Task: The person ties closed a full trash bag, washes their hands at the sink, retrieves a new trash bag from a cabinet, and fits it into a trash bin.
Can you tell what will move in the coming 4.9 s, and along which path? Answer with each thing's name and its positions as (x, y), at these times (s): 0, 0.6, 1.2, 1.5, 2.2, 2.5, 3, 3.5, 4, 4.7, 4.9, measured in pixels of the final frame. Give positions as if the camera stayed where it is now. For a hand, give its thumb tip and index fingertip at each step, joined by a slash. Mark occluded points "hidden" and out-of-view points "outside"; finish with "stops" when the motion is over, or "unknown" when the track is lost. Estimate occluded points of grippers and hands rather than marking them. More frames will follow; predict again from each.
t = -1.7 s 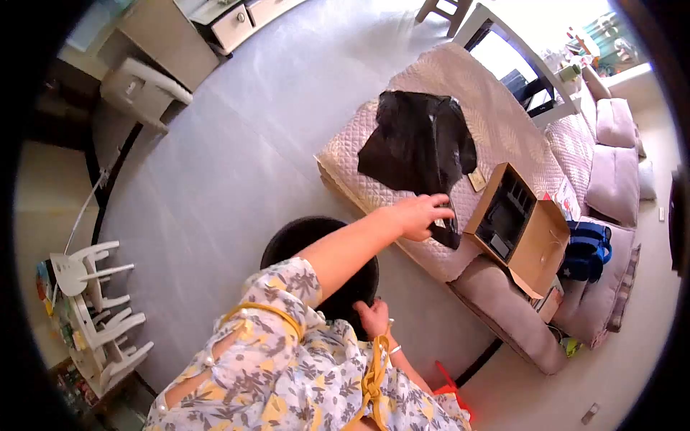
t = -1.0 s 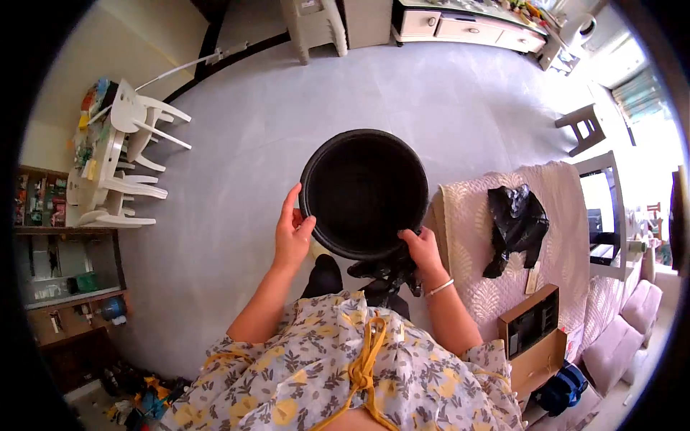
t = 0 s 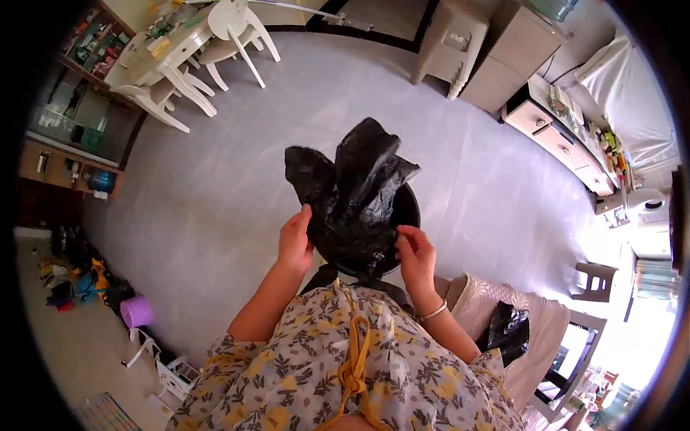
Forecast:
yellow trash bin with black rim: (367, 232) (330, 207) (335, 215) (274, 215) (297, 175) (304, 201) (307, 188) (377, 212) (319, 189) (313, 196) (319, 200)
black plastic trash bag: (356, 194) (415, 177) (354, 194) (381, 192) (328, 225) (346, 229) (371, 205) (356, 243) (330, 230) (329, 217) (332, 221)
left hand: (308, 206)/(319, 210) (293, 198)/(302, 197) (295, 205)/(303, 206) (291, 206)/(291, 200) (275, 208)/(305, 187) (322, 209)/(318, 204) (315, 211)/(315, 200) (322, 233)/(324, 222) (281, 204)/(289, 190) (289, 193)/(289, 170) (285, 199)/(290, 168)
right hand: (399, 239)/(398, 228) (446, 175)/(448, 168) (392, 202)/(388, 191) (484, 184)/(486, 160) (306, 205)/(295, 186) (340, 174)/(335, 150) (370, 220)/(365, 197) (348, 212)/(342, 195) (346, 239)/(336, 217) (357, 175)/(357, 165) (364, 164)/(361, 155)

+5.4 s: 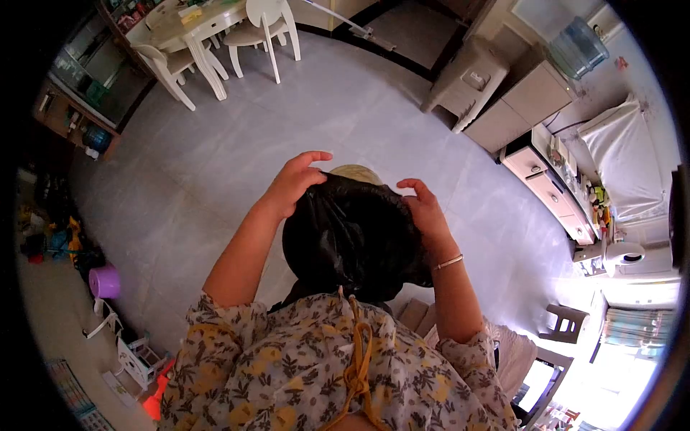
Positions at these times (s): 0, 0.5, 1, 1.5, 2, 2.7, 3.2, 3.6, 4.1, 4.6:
yellow trash bin with black rim: (354, 215) (360, 217) (361, 221) (330, 214) (326, 224) (335, 223) (334, 215) (365, 203) (377, 198) (390, 185)
black plastic trash bag: (354, 232) (363, 212) (350, 215) (321, 224) (329, 220) (332, 217) (324, 226) (364, 199) (372, 198) (388, 185)
left hand: (323, 177)/(332, 160) (310, 156)/(297, 136) (257, 181)/(251, 163) (363, 218)/(361, 207) (361, 229)/(363, 215) (324, 215)/(324, 184) (283, 150)/(291, 146) (267, 218)/(279, 208) (285, 191)/(288, 196) (378, 260)/(391, 241)
right hand: (402, 195)/(396, 194) (415, 194)/(418, 189) (415, 210)/(420, 203) (377, 233)/(388, 219) (382, 230)/(390, 217) (392, 222)/(398, 210) (384, 225)/(390, 210) (425, 211)/(429, 199) (434, 206)/(439, 194) (442, 195)/(447, 187)

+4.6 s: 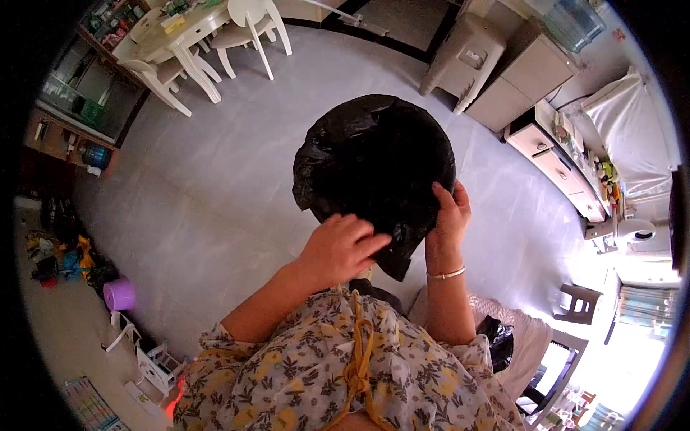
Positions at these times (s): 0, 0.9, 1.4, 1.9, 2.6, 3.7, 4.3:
yellow trash bin with black rim: (379, 178) (356, 195) (408, 239) (414, 250) (393, 237) (334, 181) (370, 184)
black plastic trash bag: (375, 180) (356, 195) (427, 242) (417, 244) (397, 229) (318, 171) (370, 182)
left hand: (369, 261)/(380, 241) (302, 200)/(298, 192) (390, 260)/(375, 254) (382, 257)/(371, 256) (350, 242)/(346, 235) (274, 201)/(285, 193) (311, 216)/(319, 204)
right hand: (436, 185)/(442, 175) (418, 195)/(423, 183) (370, 209)/(369, 199) (370, 210)/(369, 198) (371, 250)/(361, 243) (413, 227)/(409, 212) (451, 214)/(453, 206)

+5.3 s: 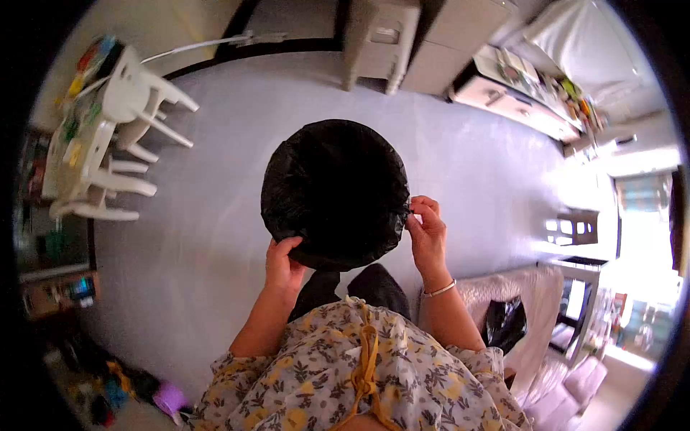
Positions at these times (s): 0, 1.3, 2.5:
yellow trash bin with black rim: (335, 196) (579, 180) (612, 209)
black plastic trash bag: (335, 194) (579, 179) (612, 209)
left hand: (298, 239)/(294, 224) (571, 168)/(569, 162) (611, 200)/(609, 197)
right hand: (408, 213)/(408, 207) (581, 214)/(580, 211) (610, 219)/(610, 220)

